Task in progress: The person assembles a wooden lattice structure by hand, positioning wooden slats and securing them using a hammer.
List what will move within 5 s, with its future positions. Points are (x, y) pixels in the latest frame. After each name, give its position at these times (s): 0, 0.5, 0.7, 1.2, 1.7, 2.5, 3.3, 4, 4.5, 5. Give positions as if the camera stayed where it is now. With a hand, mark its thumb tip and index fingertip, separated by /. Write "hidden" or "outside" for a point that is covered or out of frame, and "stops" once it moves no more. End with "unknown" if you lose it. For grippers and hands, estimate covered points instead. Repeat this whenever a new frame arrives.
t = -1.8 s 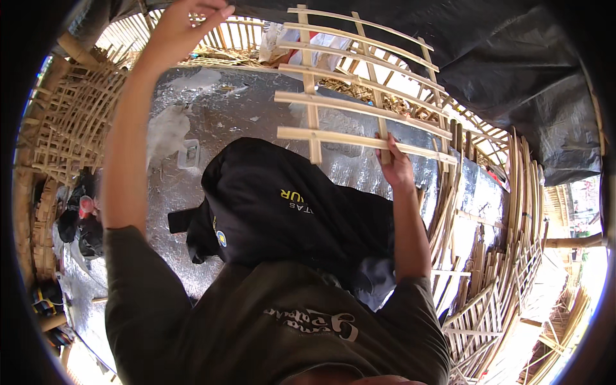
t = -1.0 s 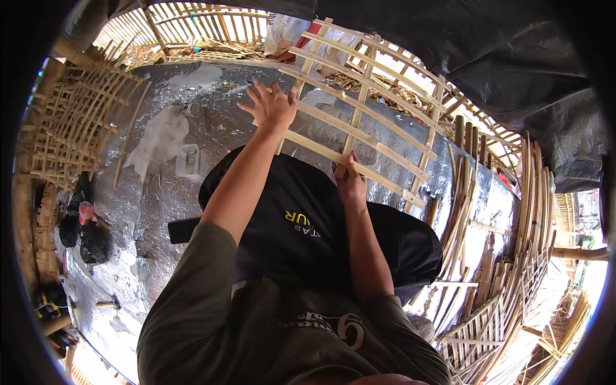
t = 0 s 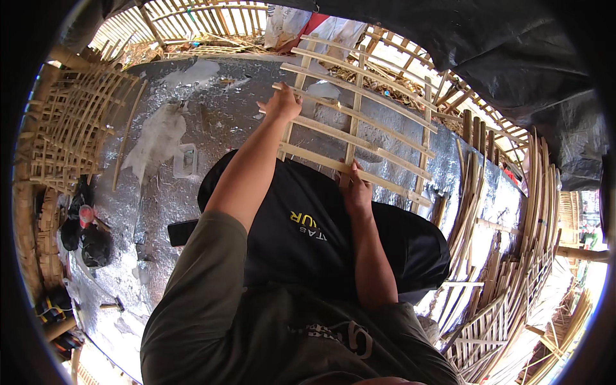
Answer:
left hand: (299, 100)/(278, 82) (292, 97)/(275, 79) (289, 95)/(270, 79) (274, 86)/(256, 81) (263, 81)/(252, 84) (279, 83)/(269, 92) stops

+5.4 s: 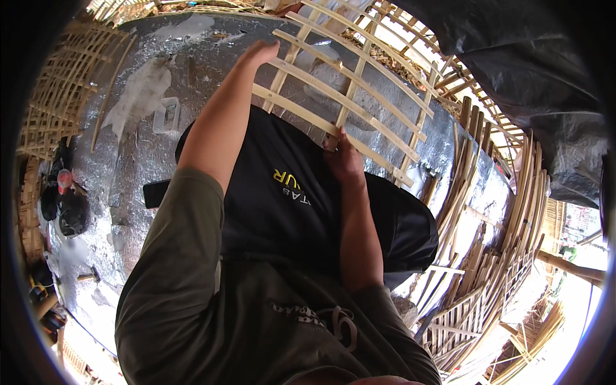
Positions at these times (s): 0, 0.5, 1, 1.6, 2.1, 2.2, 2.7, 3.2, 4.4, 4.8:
left hand: (281, 39)/(264, 58) (285, 42)/(267, 59) (301, 58)/(284, 53) stops
right hand: (344, 130)/(333, 129) (345, 129)/(333, 127) (344, 129)/(333, 126) (349, 130)/(328, 125) (352, 130)/(326, 125) (353, 131)/(326, 125) (355, 131)/(321, 122) (358, 131)/(319, 122) (356, 130)/(321, 125) (355, 131)/(323, 126)

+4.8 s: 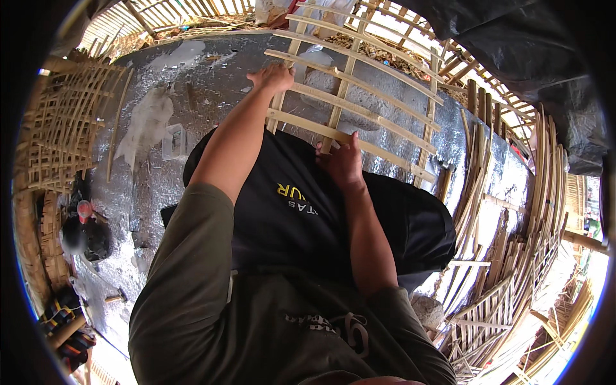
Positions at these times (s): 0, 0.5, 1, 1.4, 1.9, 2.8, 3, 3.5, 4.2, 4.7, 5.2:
wooden slat lattice: (347, 77) (348, 76) (352, 71) (351, 70) (350, 69) (348, 67) (347, 65) (356, 60) (344, 68) stops
left hand: (293, 69)/(280, 67) (286, 67)/(274, 66) (288, 62)/(274, 65) (287, 61)/(274, 65) (283, 61)/(272, 66) (282, 61)/(269, 65) (280, 56)/(271, 63) (265, 41)/(265, 43) (266, 48)/(262, 55) (272, 49)/(267, 56) (288, 58)/(266, 58)
right hand: (359, 133)/(326, 133) (352, 133)/(338, 136) (352, 132)/(342, 135) (355, 130)/(344, 134) (354, 130)/(344, 133) (355, 127)/(342, 132) (354, 125)/(344, 130) (361, 121)/(349, 128) (354, 124)/(343, 132) (357, 124)/(347, 128) (357, 124)/(347, 127)

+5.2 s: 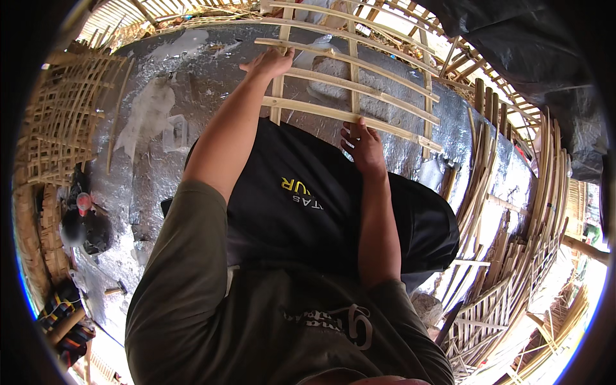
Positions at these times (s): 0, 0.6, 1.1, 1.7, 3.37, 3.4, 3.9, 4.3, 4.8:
wooden slat lattice: (354, 62) (357, 63) (355, 61) (356, 61) (351, 61) (349, 60) (342, 59) stops

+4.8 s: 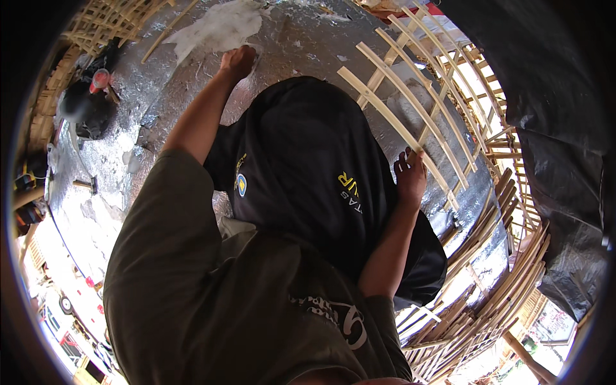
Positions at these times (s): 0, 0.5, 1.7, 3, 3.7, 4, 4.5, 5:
left hand: (248, 59)/(249, 59) (249, 55)/(250, 56) (437, 83)/(438, 76) (417, 78)/(419, 72) (415, 71)/(416, 66) stops

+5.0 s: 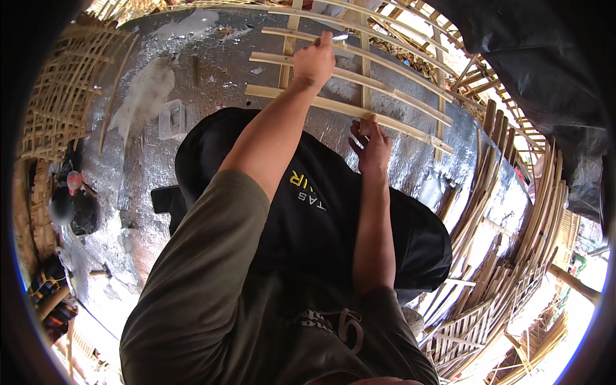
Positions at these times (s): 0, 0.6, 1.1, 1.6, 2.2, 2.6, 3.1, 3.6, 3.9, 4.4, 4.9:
left hand: (330, 44)/(328, 39) (329, 45)/(327, 41) (332, 35)/(329, 32) (335, 35)/(331, 33) (335, 33)/(333, 31) (375, 43)/(371, 39) (369, 91)/(371, 83) (367, 100)/(368, 95) (368, 101)/(368, 95) (366, 101)/(363, 96) (368, 102)/(363, 97)
right hand: (377, 116)/(364, 119) (375, 115)/(361, 119) (371, 113)/(358, 117) (374, 108)/(357, 115) stops

